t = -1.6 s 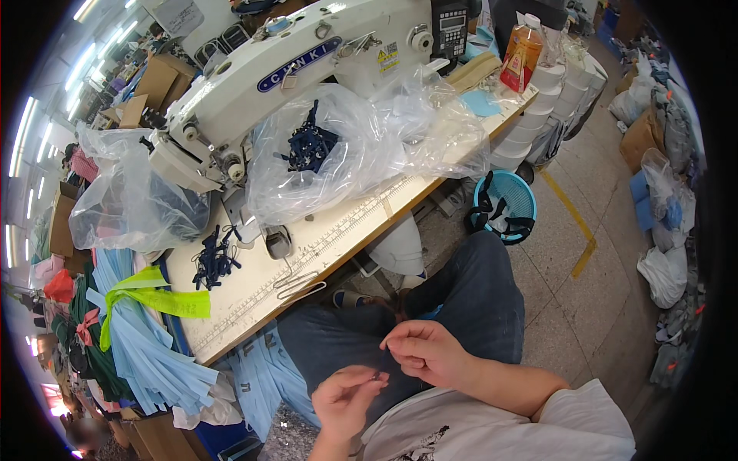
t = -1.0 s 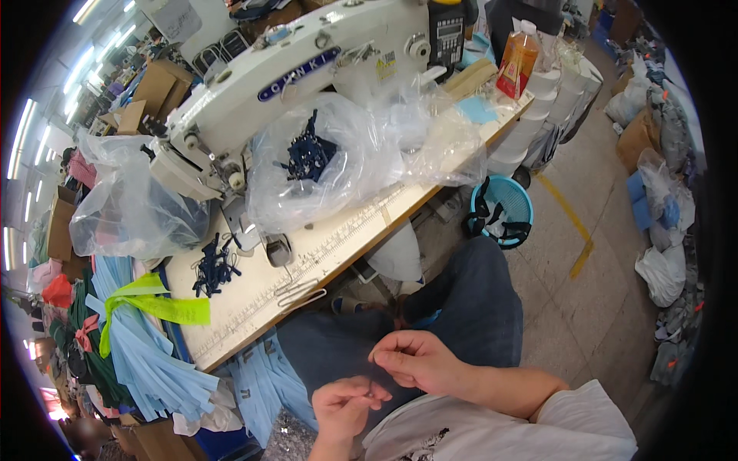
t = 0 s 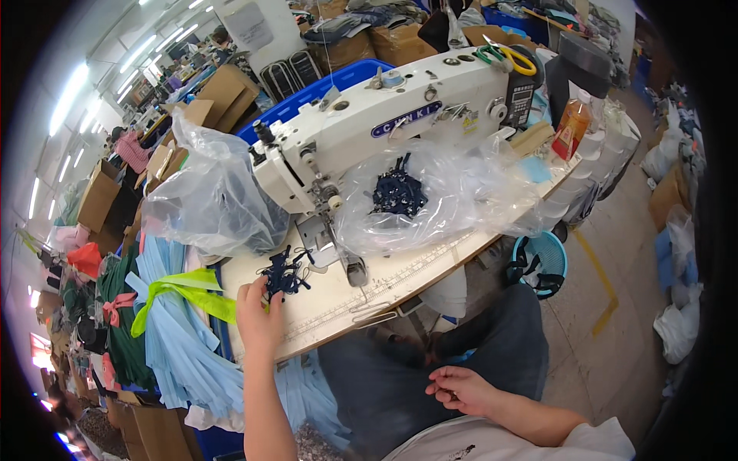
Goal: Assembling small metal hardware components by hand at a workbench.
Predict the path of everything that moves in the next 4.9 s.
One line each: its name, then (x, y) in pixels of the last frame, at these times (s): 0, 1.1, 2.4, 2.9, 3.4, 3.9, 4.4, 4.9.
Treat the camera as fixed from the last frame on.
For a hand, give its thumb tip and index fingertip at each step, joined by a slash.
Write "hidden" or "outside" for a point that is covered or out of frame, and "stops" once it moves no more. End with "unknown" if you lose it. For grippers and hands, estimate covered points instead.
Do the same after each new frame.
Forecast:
navy corded zipper pull: hidden (394, 392) (415, 390) (420, 390) (422, 398) (424, 401) (422, 397) (420, 393)
left hand: (276, 297)/(266, 284) (382, 391)/(385, 386) (407, 395)/(412, 392) (418, 395)/(419, 388) (418, 405)/(420, 395) (416, 402)/(415, 401) (418, 399)/(417, 400) (419, 399)/(417, 392)
right hand: (439, 380)/(434, 379) (448, 388)/(435, 389) (438, 392)/(425, 390) (436, 391)/(425, 391) (441, 396)/(430, 392) (438, 399)/(431, 395) (434, 399)/(425, 391) (430, 401)/(426, 392)

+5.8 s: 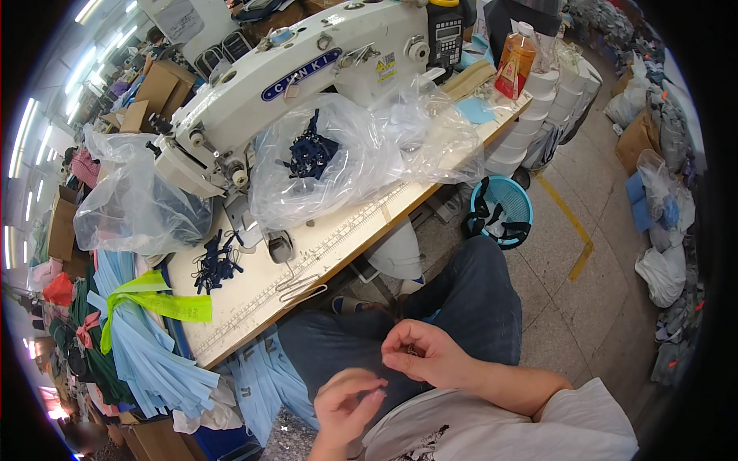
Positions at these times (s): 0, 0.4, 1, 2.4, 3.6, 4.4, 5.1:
navy corded zipper pull: (382, 371) (382, 364) (380, 365) (362, 361) hidden hidden hidden
small metal zipper slider: (379, 386) (379, 369) (378, 369) (365, 381) hidden hidden hidden
navy corded zipper pull: hidden hidden hidden hidden (222, 269) (221, 263) (374, 373)
handful of metal zipper sliders: (412, 350) (416, 352) (422, 362) hidden hidden hidden hidden
left hand: (383, 392)/(375, 381) (378, 378)/(376, 366) (374, 374)/(370, 366) (359, 386)/(355, 372) (224, 274)/(217, 271) (225, 275)/(221, 270) (368, 381)/(367, 370)
right hand: (390, 360)/(386, 351) (392, 364)/(387, 354) (390, 368)/(393, 358) (370, 338)/(362, 343) (388, 356)/(378, 362) (399, 360)/(386, 362) (398, 354)/(380, 354)

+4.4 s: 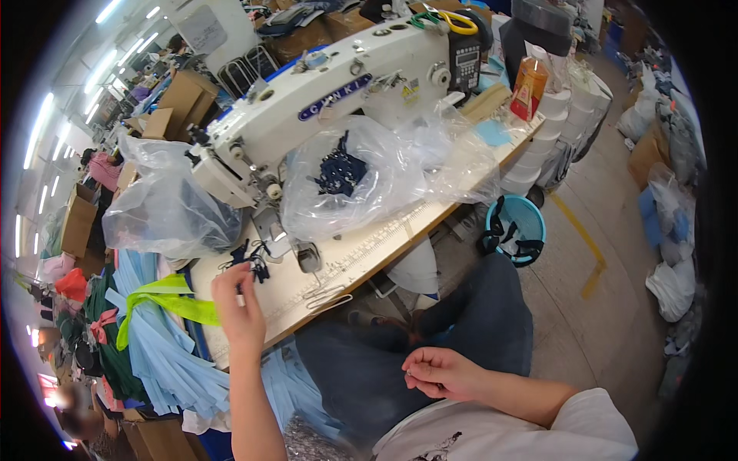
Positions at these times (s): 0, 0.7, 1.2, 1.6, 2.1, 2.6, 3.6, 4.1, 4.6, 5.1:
navy corded zipper pull: (249, 270) (391, 379) (398, 383) (398, 386) (395, 387) (393, 385) (376, 401) (376, 401) (394, 377) (396, 378)
small metal zipper slider: hidden (405, 365) (406, 377) (404, 384) (402, 383) (396, 383) (393, 384) (391, 391) hidden hidden
left hand: (252, 282)/(249, 276) (385, 387)/(385, 377) (394, 390)/(393, 382) (395, 391)/(392, 384) (391, 394)/(389, 389) (392, 390)/(389, 386) (395, 389)/(388, 384) (397, 394)/(387, 386) (394, 390)/(389, 379) (390, 385)/(389, 377)
right hand: (415, 368)/(403, 370) (415, 362)/(398, 361) (414, 369)/(405, 375) (410, 377)/(400, 380) (409, 379)/(398, 381) (404, 384)/(396, 379) (408, 375)/(397, 363) (407, 371)/(402, 373) (409, 375)/(405, 375) (408, 381)/(406, 374)

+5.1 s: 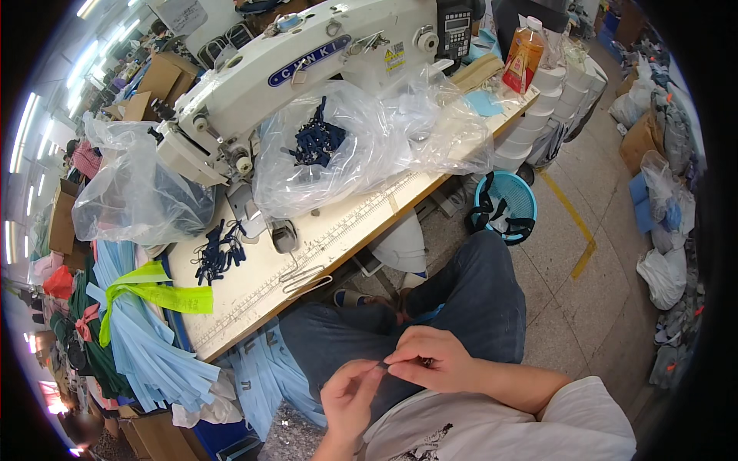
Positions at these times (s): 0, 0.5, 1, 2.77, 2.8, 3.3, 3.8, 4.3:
navy corded zipper pull: hidden hidden hidden (200, 248) (198, 250) (346, 356) (386, 371) (389, 371)
left hand: (378, 372)/(376, 365) (375, 374)/(370, 363) (378, 377)/(374, 366) (210, 237)/(212, 240) (203, 238)/(207, 241) (330, 355)/(335, 343) (377, 377)/(378, 374) (387, 377)/(385, 372)
right hand: (396, 369)/(393, 362) (389, 367)/(387, 357) (402, 341)/(399, 344) (412, 343)/(403, 351) (412, 344)/(401, 351) (411, 357)/(397, 362) (404, 363)/(394, 362) (401, 371)/(391, 363)

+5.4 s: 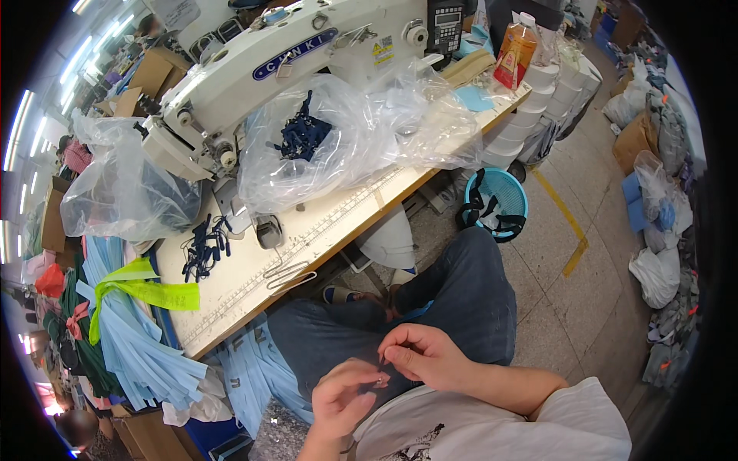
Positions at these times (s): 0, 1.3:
small metal zipper slider: (381, 381) (372, 365)
left hand: (379, 395)/(379, 376) (377, 371)/(367, 361)

